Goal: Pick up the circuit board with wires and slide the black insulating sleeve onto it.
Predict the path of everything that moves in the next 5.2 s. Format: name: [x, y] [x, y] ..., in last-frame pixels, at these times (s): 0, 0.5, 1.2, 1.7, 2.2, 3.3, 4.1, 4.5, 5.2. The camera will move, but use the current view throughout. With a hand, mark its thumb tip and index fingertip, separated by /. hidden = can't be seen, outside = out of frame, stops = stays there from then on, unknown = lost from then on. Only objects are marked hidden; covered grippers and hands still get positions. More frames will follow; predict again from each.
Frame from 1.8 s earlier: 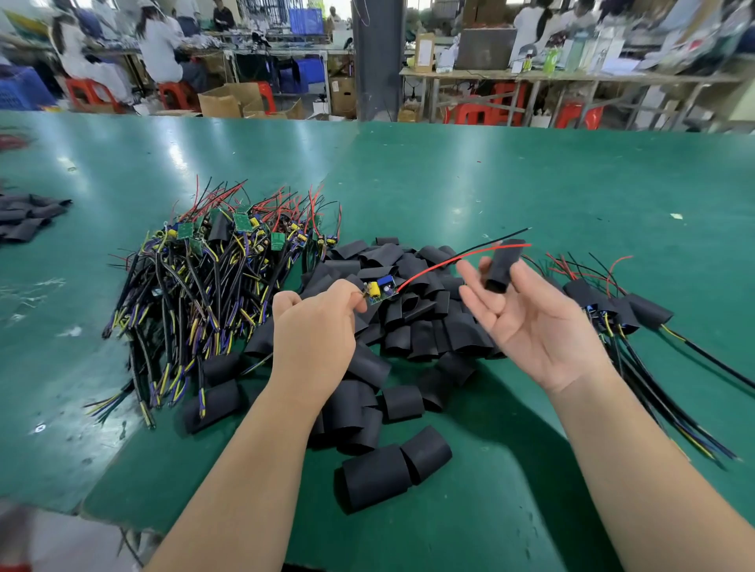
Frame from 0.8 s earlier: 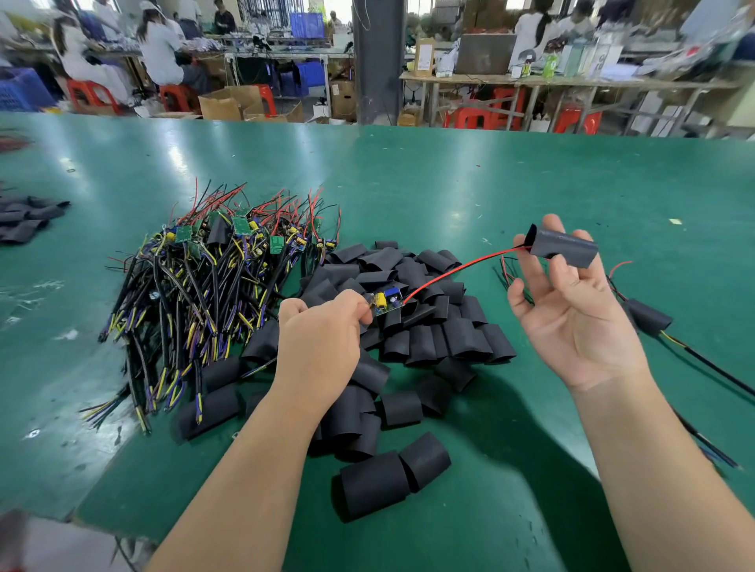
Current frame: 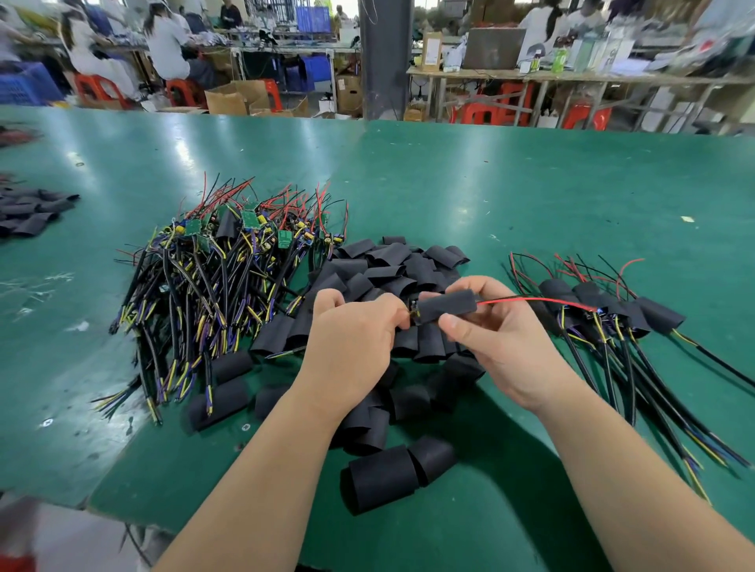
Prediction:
circuit board with wires: [422, 310] [468, 287] [533, 290] [578, 291] stops
black insulating sleeve: [447, 305] [480, 285] [538, 282] [578, 281] stops
circuit board with wires: hidden hidden hidden [463, 272] [440, 302] [431, 300] [366, 268] [363, 267] [397, 286]
black insulating sleeve: hidden hidden hidden hidden hidden [391, 378] [517, 262] [524, 260] [518, 265]
left hand: [375, 314]/[392, 324] [401, 295]/[391, 285] [281, 282]/[279, 301] [303, 256]/[322, 253] [399, 293]/[406, 275] [367, 282]/[387, 275] [330, 277]/[341, 270] [326, 275]/[338, 270] [357, 291]/[366, 290]
right hand: [444, 324]/[449, 296] [470, 289]/[472, 263] [521, 306]/[522, 278] [450, 341]/[433, 288] [456, 303]/[437, 287] [365, 388]/[354, 351] [533, 267]/[518, 262] [558, 274]/[518, 259] [531, 267]/[520, 247]

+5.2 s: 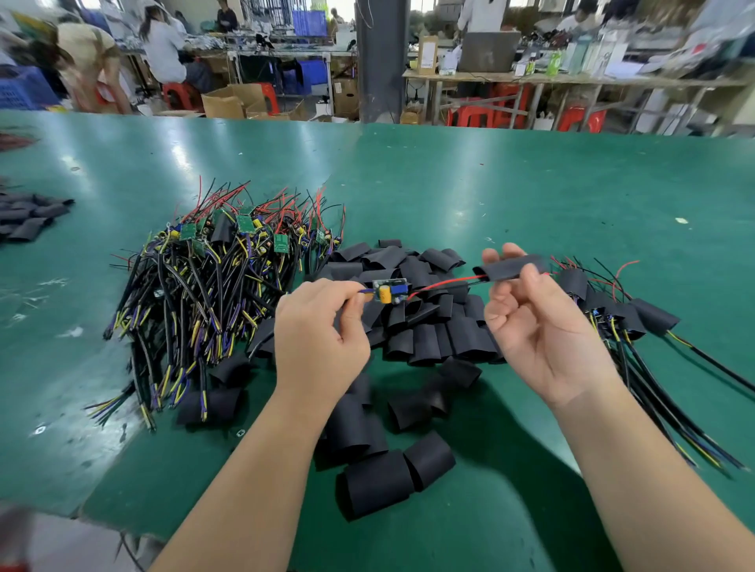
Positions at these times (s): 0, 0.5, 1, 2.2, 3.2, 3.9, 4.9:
circuit board with wires: [390, 290] [402, 298] [415, 305] [415, 305] [420, 313] [430, 317] hidden
black insulating sleeve: [511, 269] [505, 277] [466, 299] [458, 301] [452, 313] [436, 319] hidden
left hand: [351, 295]/[360, 294] [366, 303]/[375, 303] [380, 307]/[392, 312] [385, 308]/[397, 314] [395, 311]/[407, 325] [402, 315]/[414, 316] [259, 305]/[253, 294]
right hand: [523, 270]/[512, 251] [489, 286]/[514, 273] [453, 304]/[456, 280] [452, 311]/[443, 286] [440, 330]/[434, 297] [423, 328]/[423, 286] [543, 301]/[559, 266]

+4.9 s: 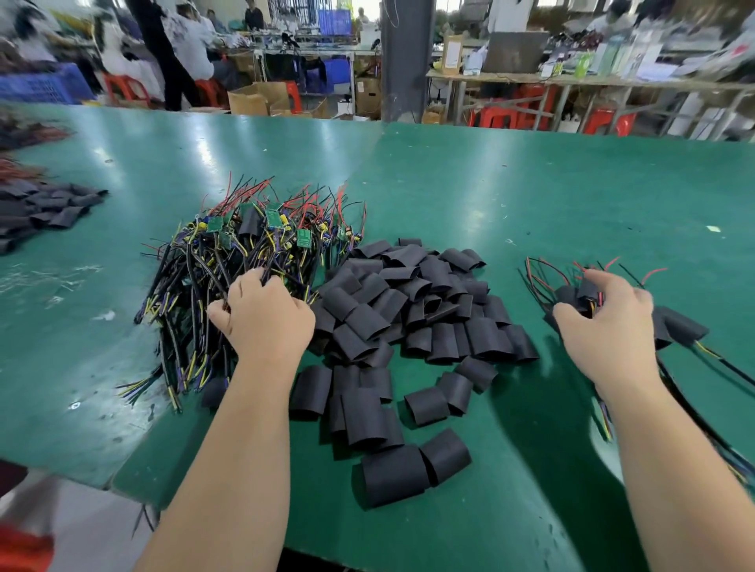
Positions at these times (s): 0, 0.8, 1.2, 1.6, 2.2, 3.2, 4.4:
circuit board with wires: hidden [461, 264] [471, 296] [449, 306] [439, 304] [439, 310] [414, 291]
black insulating sleeve: hidden hidden hidden hidden [444, 352] [476, 356] hidden
left hand: [282, 298]/[276, 286] [358, 299]/[396, 255] [437, 315]/[436, 299] [419, 315]/[427, 309] [412, 308]/[419, 311] [417, 299]/[434, 297] [377, 291]/[393, 314]
right hand: [566, 305]/[584, 270] [488, 317]/[462, 288] [489, 295]/[481, 285] [446, 327]/[452, 290] [415, 359]/[429, 340] [448, 305]/[446, 293] [434, 358]/[438, 310]

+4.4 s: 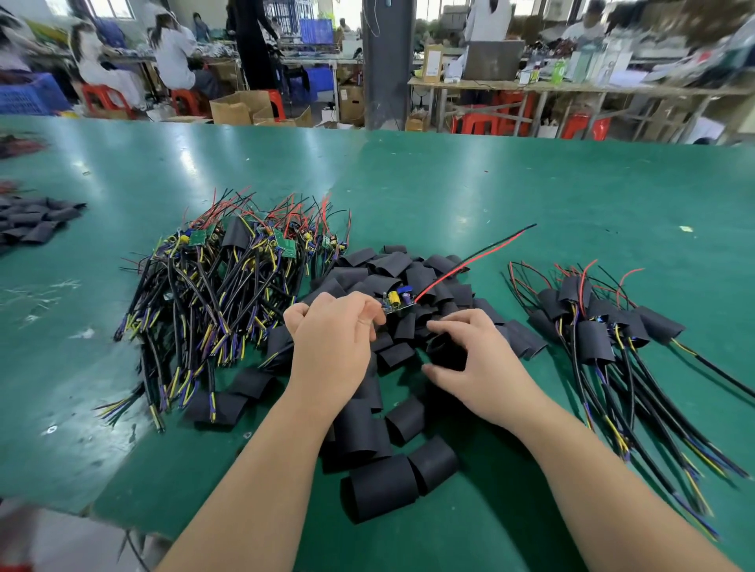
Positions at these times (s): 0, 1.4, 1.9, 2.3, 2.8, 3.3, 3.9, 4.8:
circuit board with wires: [399, 298] [398, 308] [405, 317] [413, 314] [418, 315] [430, 318] [550, 262] hidden
black insulating sleeve: [446, 350] [561, 265] [540, 275] [453, 311] [460, 306] [440, 316] [557, 259] hidden
black insulating sleeve: [511, 416] [511, 416] [511, 416] [511, 416] [511, 416] [511, 416] [511, 416] [472, 381]
left hand: [361, 300]/[379, 322] [350, 310]/[373, 324] [350, 324]/[376, 330] [375, 303]/[392, 327] [376, 307]/[394, 329] [389, 305]/[401, 328] [339, 284]/[338, 270] [292, 285]/[299, 263]
right hand: [421, 364]/[423, 316] [593, 257]/[557, 243] [548, 273]/[555, 252] [458, 321]/[458, 292] [459, 307]/[462, 293] [443, 324]/[445, 304] [555, 262]/[557, 261] [481, 343]/[483, 347]

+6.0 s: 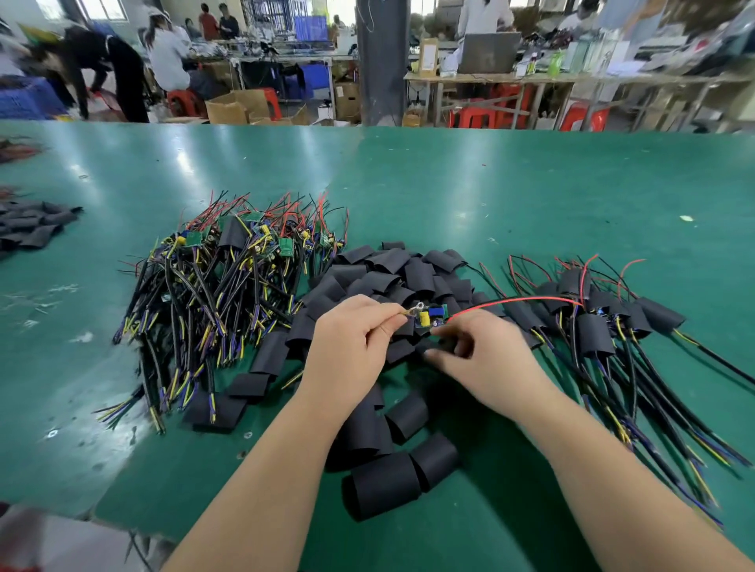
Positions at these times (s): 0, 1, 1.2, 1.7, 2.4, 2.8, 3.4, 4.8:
circuit board with wires: [429, 316] [410, 303] [412, 304] [407, 299] [405, 294] [417, 311] stops
black insulating sleeve: hidden [466, 326] [446, 342] [453, 333] [559, 255] [548, 255] [466, 302] [453, 308]
left hand: [397, 312]/[402, 307] [377, 302]/[381, 299] [378, 302]/[384, 298] [373, 300]/[376, 294] [368, 295]/[374, 291] [381, 305]/[388, 304] [386, 306]/[394, 302] [389, 308]/[396, 305]
right hand: [426, 351]/[431, 331] [444, 328]/[446, 307] [431, 353]/[432, 331] [426, 361]/[434, 304] [592, 254]/[554, 249] [571, 255]/[552, 248] [469, 305]/[463, 283] [453, 318]/[450, 299]

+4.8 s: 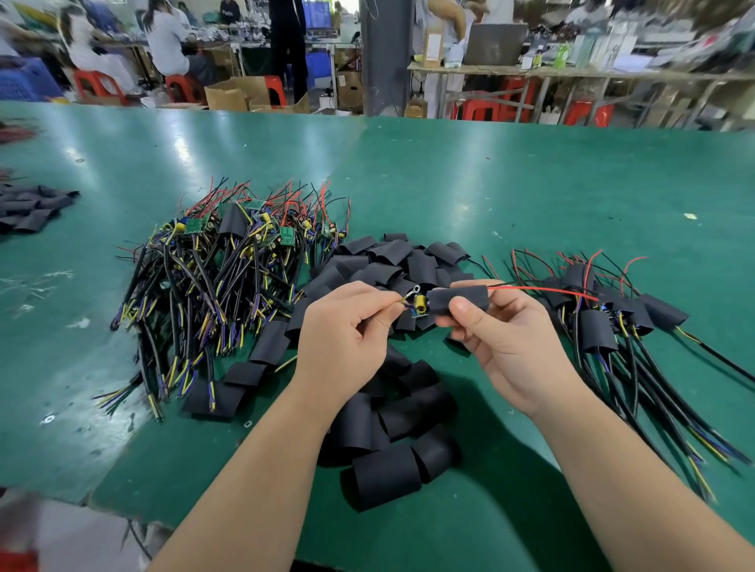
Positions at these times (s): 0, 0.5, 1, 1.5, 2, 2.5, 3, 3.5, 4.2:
circuit board with wires: [426, 303] [440, 298] [436, 309] [600, 262] [564, 282] [529, 302] stops
black insulating sleeve: [458, 300] [461, 298] [443, 307] [605, 255] [567, 275] [530, 295] stops
circuit board with wires: hidden hidden hidden hidden hidden [421, 224] [475, 287] [430, 214] hidden
circuit board with wires: hidden hidden hidden hidden hidden [395, 282] [447, 275] [443, 273] [431, 265]
left hand: [391, 298]/[398, 296] [407, 300]/[416, 291] [401, 306]/[410, 305] [304, 283]/[314, 272] [262, 281]/[266, 268] [390, 327]/[375, 313] [368, 266]/[374, 249] [356, 248]/[357, 226] [426, 278]/[442, 295]
right hand: [456, 309]/[453, 290] [464, 291]/[458, 293] [443, 305]/[435, 290] [605, 256]/[606, 259] [537, 292]/[546, 254] [466, 282]/[437, 286] [435, 318]/[415, 295] [435, 329]/[410, 299] [426, 332]/[409, 331]

